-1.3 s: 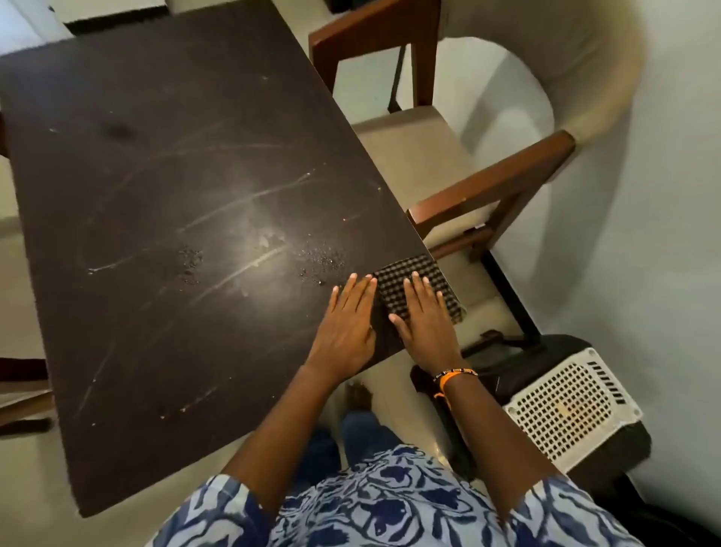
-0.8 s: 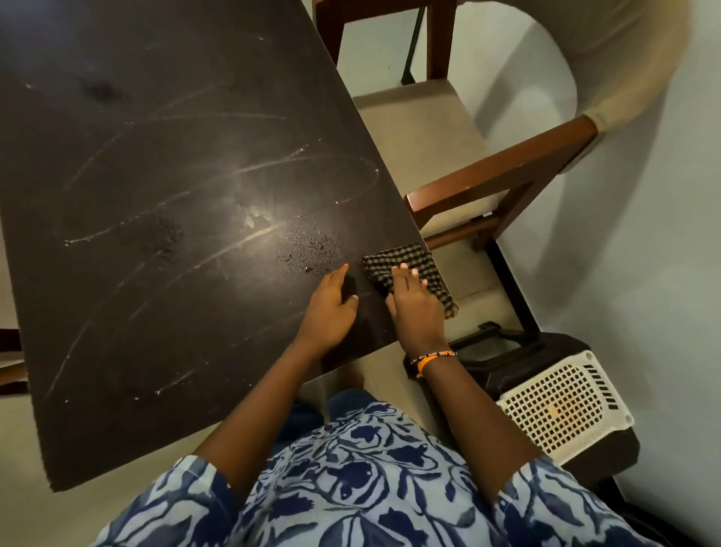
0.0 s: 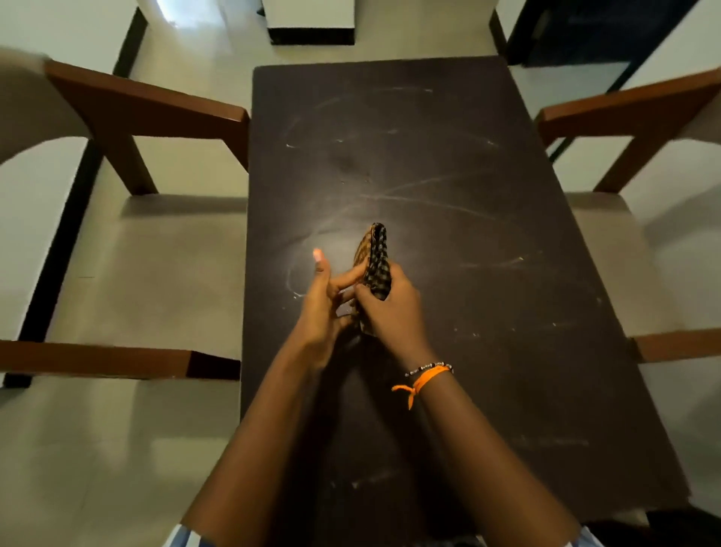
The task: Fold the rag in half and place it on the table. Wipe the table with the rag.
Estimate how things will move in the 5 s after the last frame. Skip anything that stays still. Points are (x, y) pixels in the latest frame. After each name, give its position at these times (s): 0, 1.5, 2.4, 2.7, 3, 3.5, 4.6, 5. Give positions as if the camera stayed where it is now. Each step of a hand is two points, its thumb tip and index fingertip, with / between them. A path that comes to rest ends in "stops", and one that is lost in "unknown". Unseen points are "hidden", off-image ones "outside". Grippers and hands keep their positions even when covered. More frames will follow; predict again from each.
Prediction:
checkered rag: (373, 268) (318, 122) (344, 75) (303, 75) (265, 82) (373, 71) (331, 89) (414, 84)
left hand: (323, 253)/(375, 265) (315, 168)/(273, 135) (321, 137)/(284, 103) (318, 140)/(287, 107) (312, 144)/(290, 110) (321, 140)/(285, 106) (322, 143)/(286, 110) (400, 125)/(368, 97)
right hand: (358, 283)/(366, 257) (306, 133)/(303, 110) (329, 80)/(334, 61) (280, 75)/(284, 54) (250, 89)/(246, 67) (357, 76)/(367, 58) (308, 97)/(309, 81) (394, 95)/(395, 75)

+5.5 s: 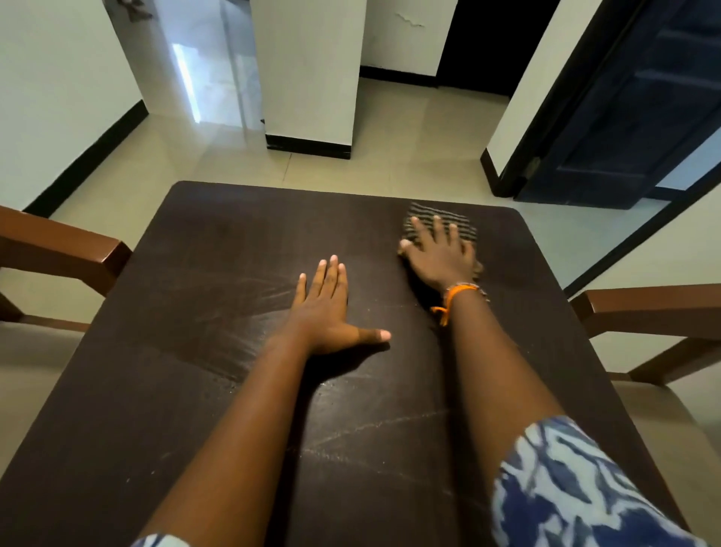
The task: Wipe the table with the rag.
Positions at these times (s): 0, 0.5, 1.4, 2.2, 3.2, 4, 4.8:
checkered rag: (440, 237) (477, 221) (518, 223) (550, 306) (528, 319) (508, 321) (430, 299)
left hand: (390, 336)/(343, 262) (418, 306)/(369, 251) (439, 347)/(376, 255) (449, 398)/(361, 291) (408, 420)/(341, 314) (375, 412)/(313, 309) (202, 402)/(153, 324)
right hand: (404, 238)/(415, 215) (450, 225)/(455, 204) (488, 221)/(499, 202) (519, 299)/(527, 270) (493, 311)/(503, 280) (473, 312)/(485, 283) (395, 299)/(404, 267)

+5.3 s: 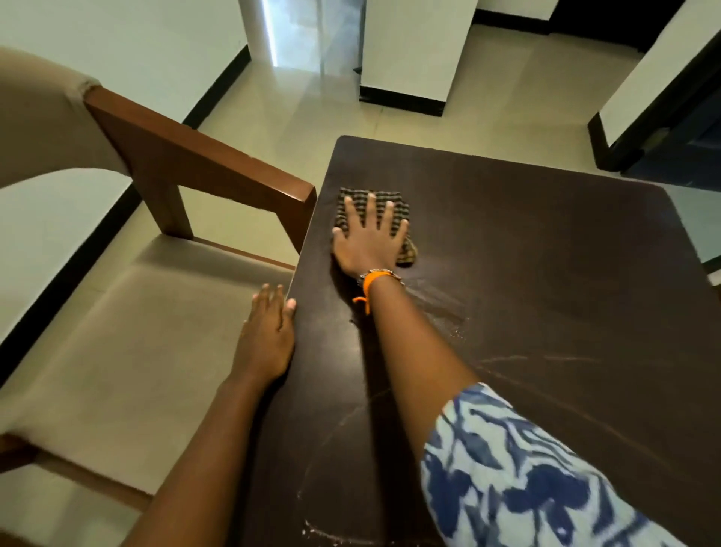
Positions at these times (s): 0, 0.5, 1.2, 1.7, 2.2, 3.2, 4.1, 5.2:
checkered rag: (373, 226) (444, 215) (332, 254) (435, 271) (417, 275) (383, 297) (558, 344) outside
left hand: (292, 297)/(278, 279) (298, 294)/(293, 267) (284, 295)/(286, 270) (292, 324)/(285, 290) (279, 318)/(283, 294) (272, 329)/(294, 329) (387, 420)/(332, 320) (532, 446)/(498, 336)
right hand: (336, 225)/(349, 193) (411, 215)/(424, 188) (294, 266)/(298, 228) (403, 277)/(412, 240) (380, 278)/(396, 240) (344, 301)/(365, 259) (523, 346)/(535, 304) (680, 402)/(714, 370)

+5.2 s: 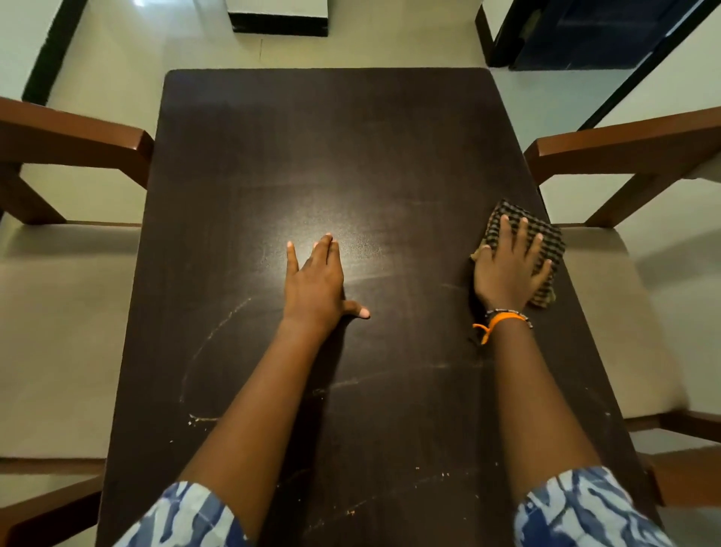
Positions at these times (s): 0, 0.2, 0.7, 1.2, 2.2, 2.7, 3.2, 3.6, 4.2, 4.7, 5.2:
checkered rag: (519, 253) (421, 228) (495, 200) (415, 188) (543, 257) (436, 232) (501, 255) (545, 284) (440, 292) (468, 303) (288, 309)
left hand: (373, 310)/(334, 232) (372, 310)/(335, 233) (414, 295)/(368, 219) (418, 299)/(382, 228) (430, 313)/(382, 240) (399, 333)/(340, 264) (393, 345)/(339, 276) (390, 345)/(337, 277) (365, 360)/(311, 291) (364, 359)/(309, 290) (258, 387)/(189, 321)
right hand: (486, 247)/(507, 215) (381, 232)/(394, 193) (466, 205)/(473, 169) (376, 193)/(385, 158) (512, 259)/(522, 224) (401, 237)/(408, 200) (469, 260)/(476, 222) (509, 279)/(527, 244) (409, 310)/(408, 265) (433, 303)/(451, 263) (263, 343)/(251, 298)

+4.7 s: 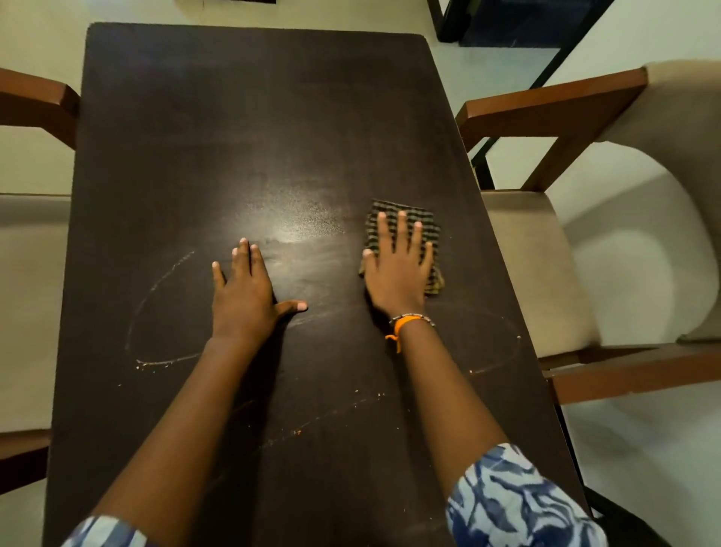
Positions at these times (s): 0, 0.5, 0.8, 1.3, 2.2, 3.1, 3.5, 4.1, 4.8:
checkered rag: (402, 247) (232, 257) (359, 228) (189, 243) (188, 241) (178, 233) (95, 258) (184, 297) (146, 329)
left hand: (307, 300)/(251, 239) (205, 329)/(128, 269) (165, 335)/(77, 281) (166, 335)/(76, 280) (68, 317)/(61, 277) (65, 329)/(66, 301) (58, 339)/(72, 318) (54, 389)/(56, 353) (57, 392)/(63, 360)
right hand: (370, 249)/(386, 211) (207, 289)/(193, 247) (332, 238)/(337, 200) (149, 262)/(149, 214) (146, 256)/(152, 208) (139, 246)/(144, 200) (54, 287)/(49, 236) (154, 323)/(156, 269) (93, 345)/(98, 290)

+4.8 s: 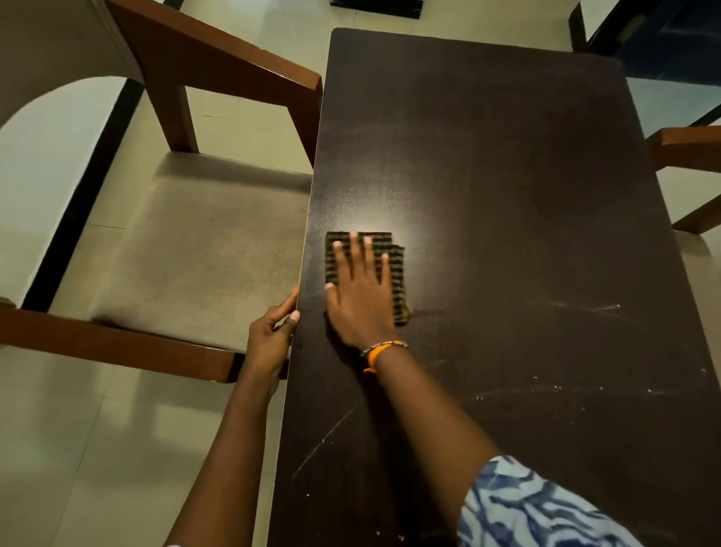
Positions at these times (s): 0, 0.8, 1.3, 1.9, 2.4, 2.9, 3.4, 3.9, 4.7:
checkered rag: (366, 279) (419, 285) (411, 297) (468, 312) (594, 332) (593, 322) (663, 324) (594, 297) (678, 268)
left hand: (299, 313)/(299, 289) (287, 328)/(303, 305) (315, 312)/(295, 280) (414, 353)/(392, 286) (512, 347)/(512, 295) (535, 361)/(523, 296) (590, 361)/(571, 288) (586, 350)/(565, 289) (608, 341)/(590, 295)
right hand: (328, 282)/(337, 239) (382, 279)/(404, 242) (382, 315)/(380, 272) (430, 306)/(449, 266) (555, 335)/(559, 293) (553, 312)/(569, 275) (624, 321)/(636, 283) (559, 302)/(561, 265) (643, 263)/(656, 230)

